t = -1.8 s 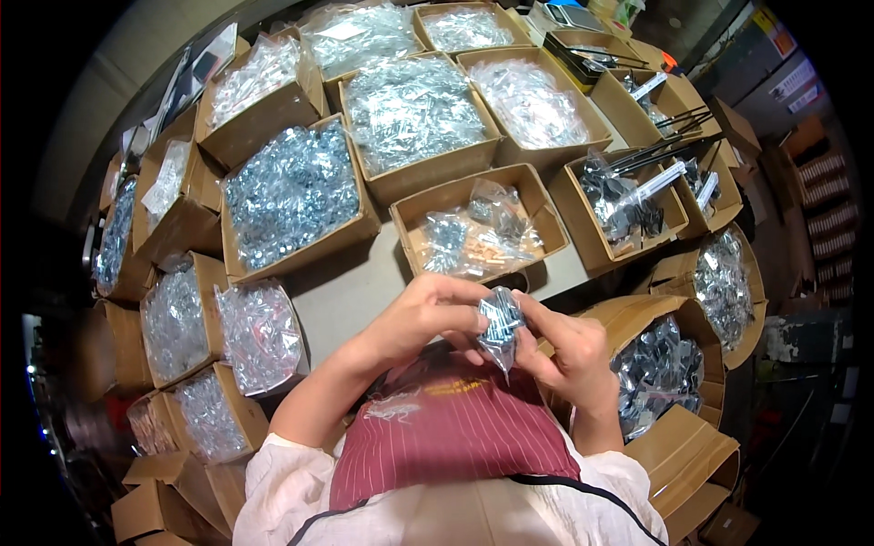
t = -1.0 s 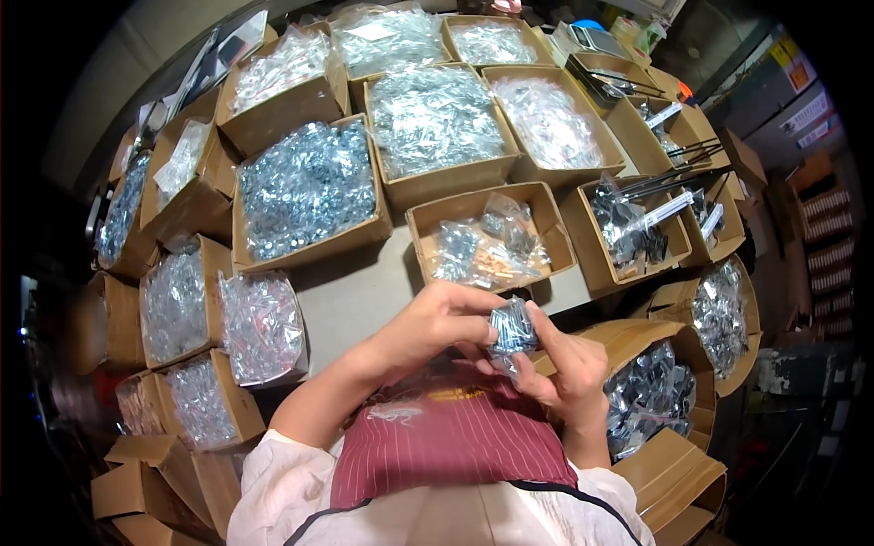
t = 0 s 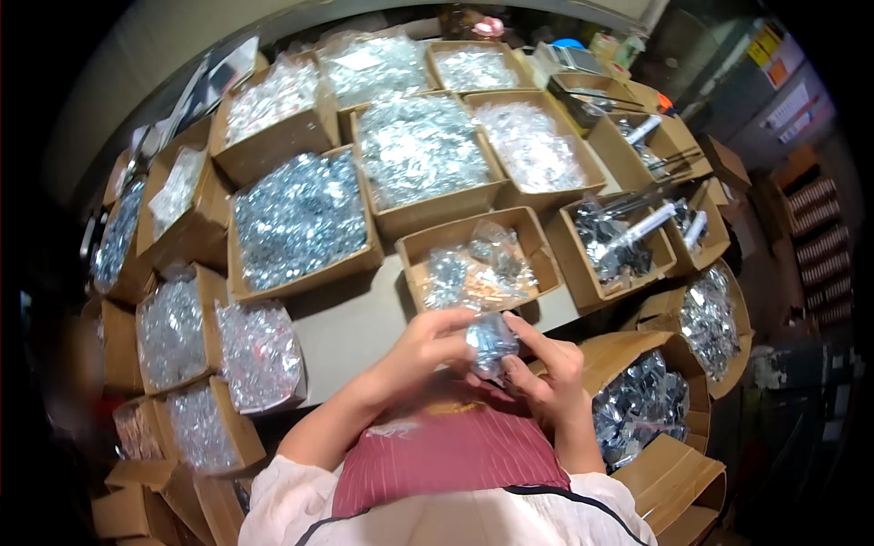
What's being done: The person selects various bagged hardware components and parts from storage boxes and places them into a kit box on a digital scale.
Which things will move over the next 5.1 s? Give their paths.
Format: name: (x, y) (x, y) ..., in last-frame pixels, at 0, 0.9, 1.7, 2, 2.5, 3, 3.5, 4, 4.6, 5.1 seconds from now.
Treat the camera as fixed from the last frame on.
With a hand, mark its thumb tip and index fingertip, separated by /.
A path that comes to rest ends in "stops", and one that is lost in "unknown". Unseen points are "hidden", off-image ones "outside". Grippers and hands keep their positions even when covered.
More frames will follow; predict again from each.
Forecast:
small bag of silver screws: (489, 341) (335, 370) (351, 351) (357, 347) (356, 348) (356, 348) (367, 350) (371, 345) stops
clear bag of bluish screws: hidden hidden hidden hidden hidden (568, 273) (580, 269) (589, 246) (447, 267) (447, 267)
left hand: (475, 356)/(498, 328) (327, 329)/(327, 356) (349, 319)/(352, 328) (357, 317)/(360, 325) (351, 318)/(355, 326) (349, 318)/(355, 325) (355, 319)/(357, 321) (361, 316)/(365, 319) (366, 319)/(372, 323) (369, 319)/(373, 321)
right hand: (508, 355)/(515, 317) (612, 257)/(607, 255) (644, 263)/(639, 254) (596, 281)/(593, 277) (637, 306)/(647, 278) (586, 287)/(582, 285) (577, 280)/(589, 281) (590, 256)/(584, 242) (608, 278)/(606, 274) (612, 294)/(610, 289)

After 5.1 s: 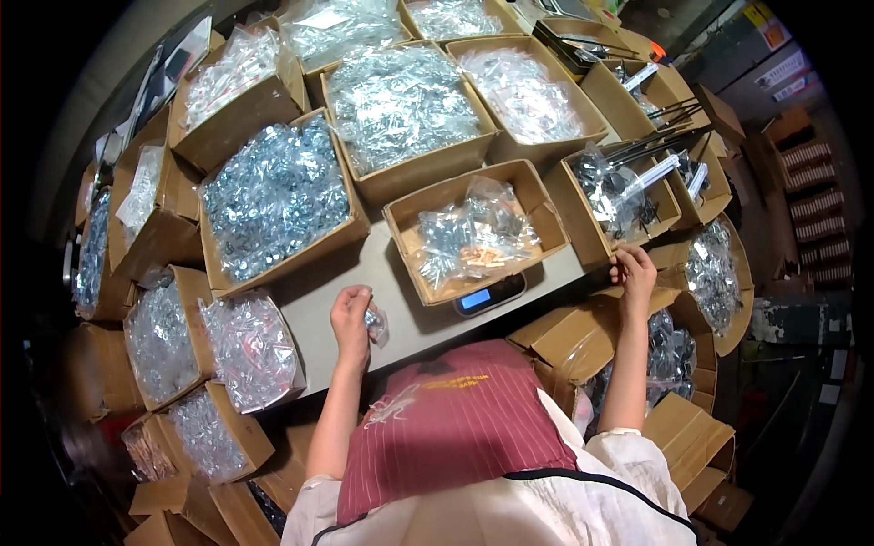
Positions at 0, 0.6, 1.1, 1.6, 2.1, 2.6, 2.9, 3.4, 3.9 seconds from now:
small bag of silver screws: (374, 324) (378, 324) (377, 323) (379, 321) (375, 319) (372, 317) (357, 301) (406, 259) (427, 263)
clear bag of bluish screws: (448, 229) (448, 229) (448, 229) (493, 205) (641, 210) (606, 199) stops
left hand: (365, 291)/(370, 293) (367, 291)/(370, 293) (367, 293)/(369, 293) (365, 293)/(362, 288) (365, 294)/(362, 288) (362, 293)/(361, 290) (344, 296)/(350, 281) (399, 286)/(410, 234) (415, 261)/(432, 255)
right hand: (623, 251)/(620, 247) (620, 249)/(617, 245) (531, 236)/(504, 213) (522, 196)/(519, 191) (654, 220)/(645, 216) (664, 230)/(655, 227) (650, 226)/(642, 225) (645, 226)/(640, 221) (639, 224)/(634, 219)

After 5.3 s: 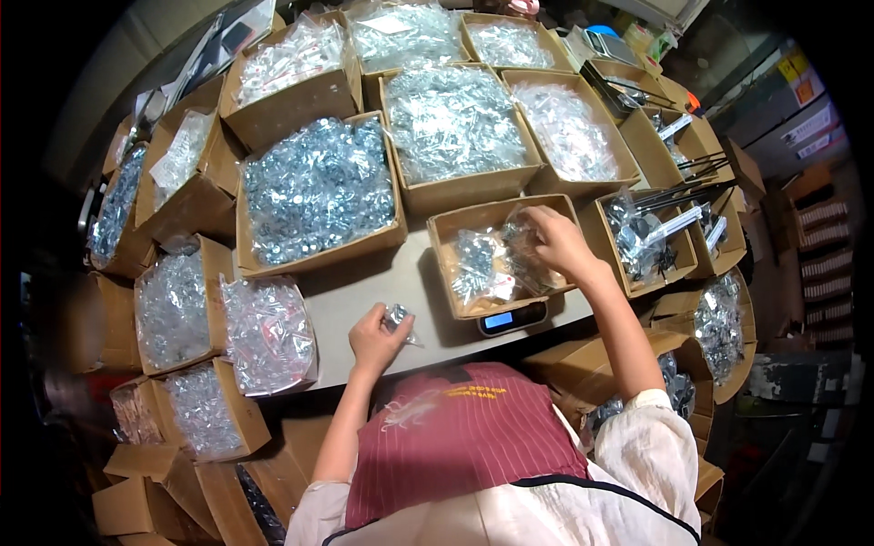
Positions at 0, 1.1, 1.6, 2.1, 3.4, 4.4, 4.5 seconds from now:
bag of fittings with white and red piece: (522, 235) (559, 227) (530, 225) hidden (526, 236) (535, 231) (535, 231)
bag of blue metal cam fittings: hidden (474, 252) (481, 251) (532, 231) (496, 243) stops
right hand: (537, 242)/(523, 216) (562, 223)/(538, 215) (497, 255)/(475, 244) (561, 213)/(552, 218) (536, 224)/(521, 211) (563, 226)/(562, 242) (547, 244)/(556, 256)

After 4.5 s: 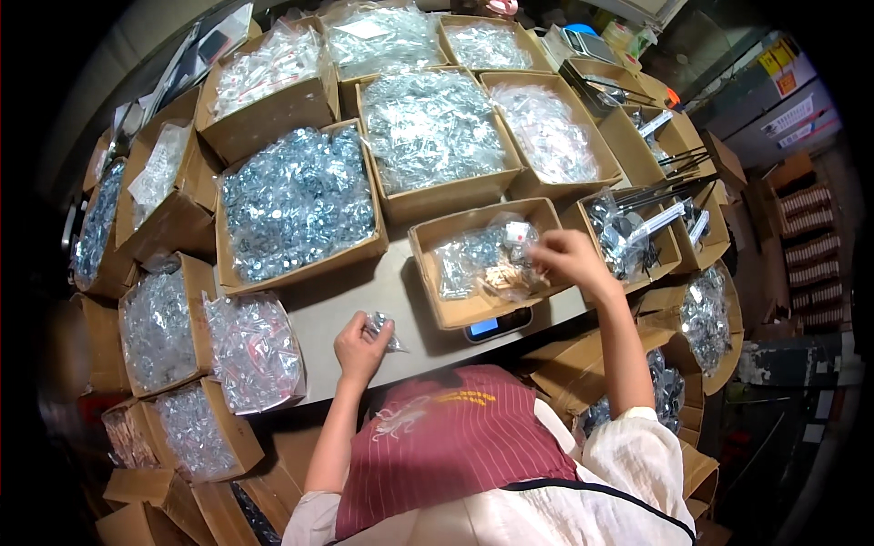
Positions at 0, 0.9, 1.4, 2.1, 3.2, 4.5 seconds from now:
bag of wooden dowels: (505, 277) (510, 241) (444, 258) stops
bag with flat metal lock piece: hidden (525, 287) (507, 284) (515, 267) (555, 303) (487, 294)
right hand: (531, 249)/(540, 260) (545, 237)/(530, 228) (509, 281)/(516, 271) (535, 275)/(517, 250) (571, 310)/(588, 292) (661, 243)/(668, 236)

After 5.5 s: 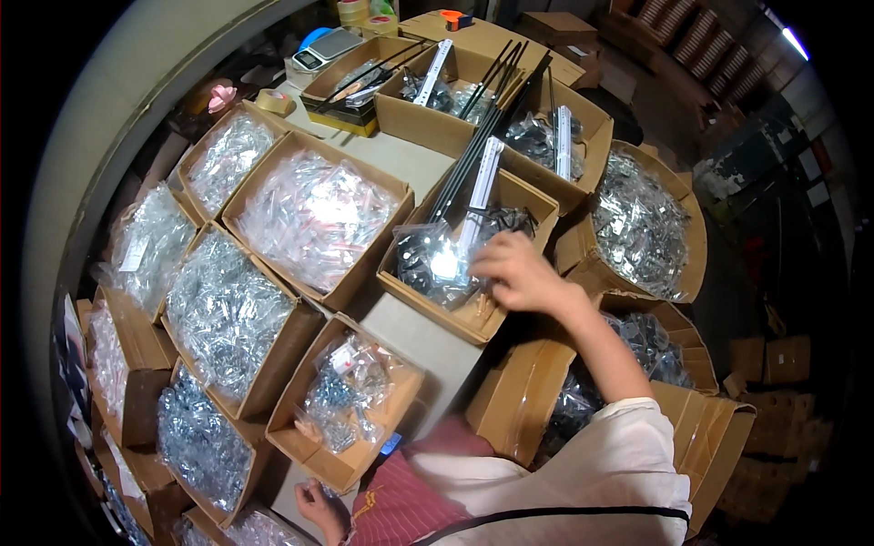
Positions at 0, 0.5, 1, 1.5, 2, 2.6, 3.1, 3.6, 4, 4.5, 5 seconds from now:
bag of small black plastic parts: (508, 227) (508, 227) (505, 231) (506, 223) (509, 229) (513, 263) (504, 249) (512, 229) stops
bag of metal hinges: hidden hidden hidden hidden hidden hidden (471, 253) (456, 282) (488, 247) (474, 269) (474, 269)
bag of large black round parts: (426, 261) (426, 261) (426, 261) (426, 261) (426, 261) (426, 261) (426, 261) (426, 261) (426, 261) (460, 208) (461, 208)
left hand: (311, 481)/(316, 491) (312, 481)/(317, 492) (312, 481)/(319, 490) (314, 479)/(318, 488) (321, 482)/(322, 490) (312, 486)/(315, 493) (308, 494)/(309, 491) (306, 493)/(305, 487) (312, 489)/(301, 484) (314, 481)/(301, 480) (319, 476)/(311, 483)
right hand: (500, 281)/(484, 277) (515, 280)/(506, 278) (523, 257)/(526, 248) (514, 227)/(515, 205) (557, 201)/(563, 186) (510, 245)/(510, 239) (493, 235)/(488, 228) (468, 296)/(459, 270) (518, 213)/(513, 201) (473, 210)/(474, 177) (450, 262)/(450, 257)

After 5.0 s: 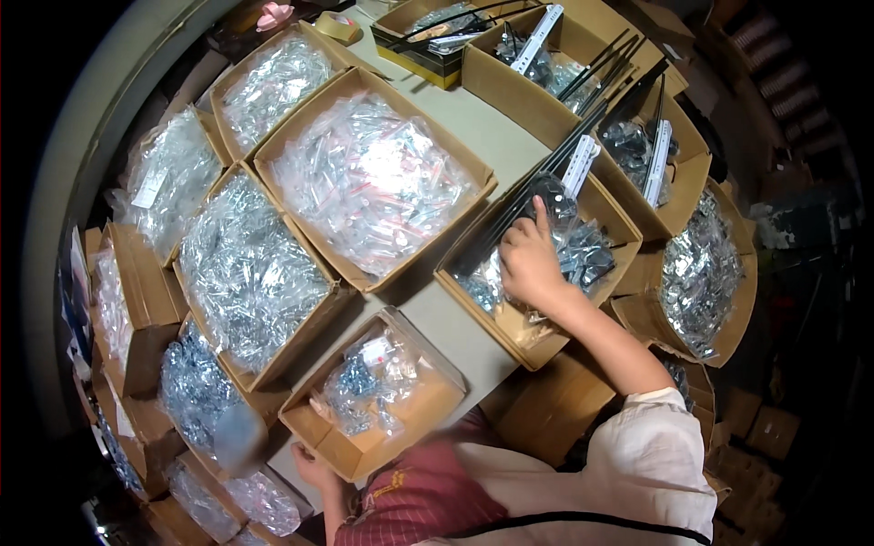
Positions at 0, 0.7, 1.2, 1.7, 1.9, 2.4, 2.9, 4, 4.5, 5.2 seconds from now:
small bag of silver screws: hidden hidden (331, 446) (333, 450) (334, 451) hidden hidden (309, 487) (322, 485) (316, 465)
bag of large black round parts: (550, 201) (550, 201) (550, 201) (534, 212) (538, 219) (557, 223) (557, 223) hidden hidden hidden
small zip bag with red stripe: hidden (531, 298) (526, 242) hidden hidden hidden hidden hidden hidden hidden
clear bag of small metal fasteners: (482, 285) (482, 285) (482, 285) (482, 285) (482, 285) (486, 268) (521, 253) hidden hidden hidden
left hand: (320, 441)/(311, 447) (316, 440)/(313, 445) (316, 437)/(315, 444) (317, 439)/(315, 445) (319, 439)/(317, 444) (315, 439)/(312, 445) (320, 449)/(313, 448) (289, 481)/(296, 468) (306, 484)/(311, 470) (314, 481)/(305, 450)
right hand: (512, 260)/(513, 255) (549, 283)/(555, 275) (556, 252)/(562, 235) (517, 250)/(523, 225) (546, 222)/(549, 218) (484, 289)/(488, 275) (529, 236)/(524, 237) (429, 341)/(419, 333) (410, 350)/(375, 338) (407, 374)/(381, 352)

